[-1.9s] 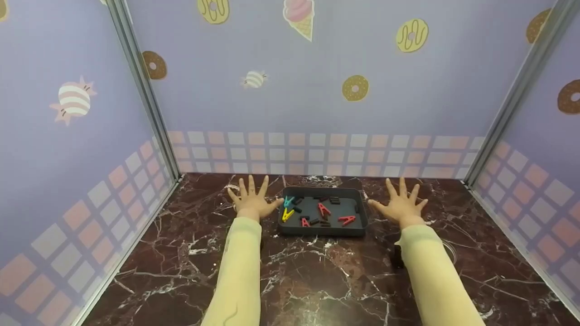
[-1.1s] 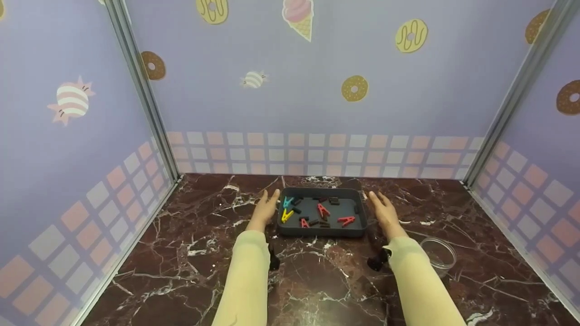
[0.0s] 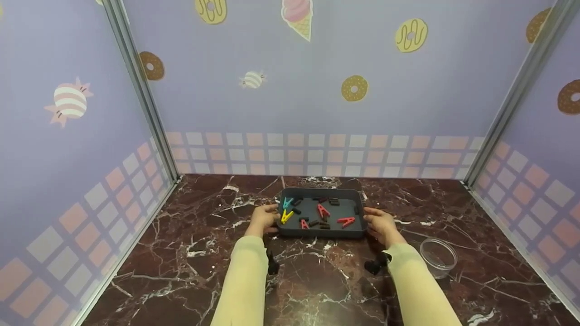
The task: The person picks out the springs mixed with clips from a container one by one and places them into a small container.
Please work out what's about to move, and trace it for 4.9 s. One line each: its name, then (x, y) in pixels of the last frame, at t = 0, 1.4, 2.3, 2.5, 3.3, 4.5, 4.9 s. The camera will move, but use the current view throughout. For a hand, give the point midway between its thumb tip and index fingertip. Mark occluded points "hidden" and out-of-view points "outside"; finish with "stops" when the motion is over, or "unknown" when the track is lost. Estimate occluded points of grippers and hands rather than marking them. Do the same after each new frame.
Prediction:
dark gray rectangular tray: (321, 214) (324, 231) (329, 250) (329, 252) stops
left hand: (275, 207) (276, 225) (276, 244) stops
right hand: (361, 210) (367, 229) (374, 248) stops

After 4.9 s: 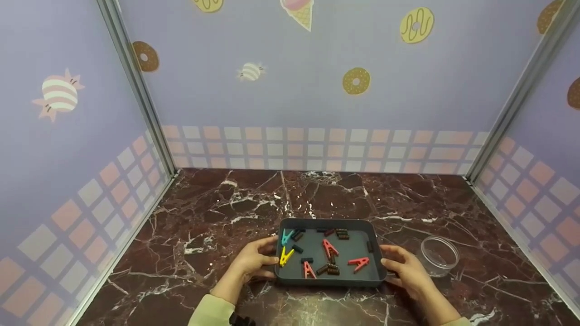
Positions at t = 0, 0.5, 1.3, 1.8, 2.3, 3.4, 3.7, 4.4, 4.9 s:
small brown coil spring: (333, 273) (333, 273) (333, 273) (331, 271) (331, 270) (334, 263) (339, 258) (357, 250) (393, 241)
right hand: (377, 249) (373, 222) (333, 257) (331, 266) (331, 268) (334, 261) (337, 257) (355, 247) (389, 238)

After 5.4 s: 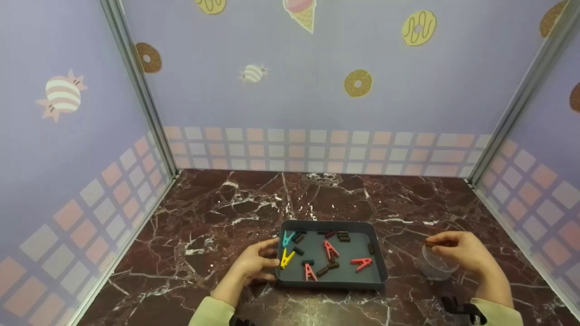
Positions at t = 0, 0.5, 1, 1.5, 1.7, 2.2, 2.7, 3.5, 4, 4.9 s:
right hand: (424, 241) (432, 249) (432, 251) (432, 251) (431, 249) (421, 236) (407, 228) (352, 241) (334, 253) (329, 263)

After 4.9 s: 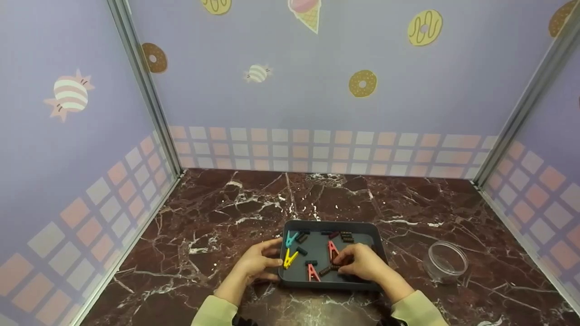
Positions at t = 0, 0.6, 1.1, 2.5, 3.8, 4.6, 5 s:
small brown coil spring: (335, 266) (336, 267) (337, 264) (391, 249) (441, 258) hidden hidden
right hand: (333, 264) (333, 266) (334, 261) (389, 246) (437, 256) (436, 252) (429, 245)

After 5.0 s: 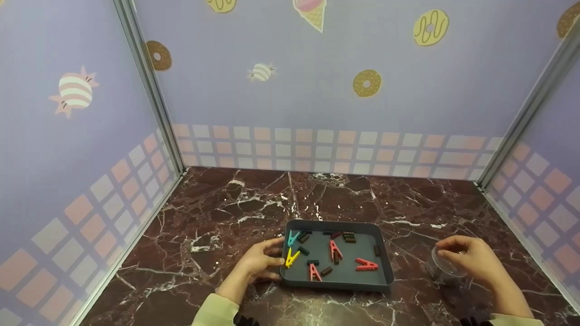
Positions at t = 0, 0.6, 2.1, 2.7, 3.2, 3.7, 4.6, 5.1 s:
small brown coil spring: (326, 271) (326, 271) (326, 271) (326, 271) (324, 270) (324, 270) (328, 265) (346, 260)
right hand: (432, 246) (415, 240) (336, 252) (324, 260) (320, 267) (320, 267) (324, 262) (343, 257)

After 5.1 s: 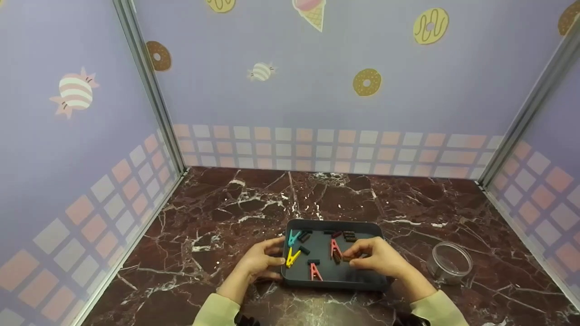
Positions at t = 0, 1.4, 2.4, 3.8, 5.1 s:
small brown coil spring: (346, 259) (437, 248) (440, 255) hidden hidden
right hand: (343, 256) (432, 245) (435, 252) (426, 236) (349, 246)

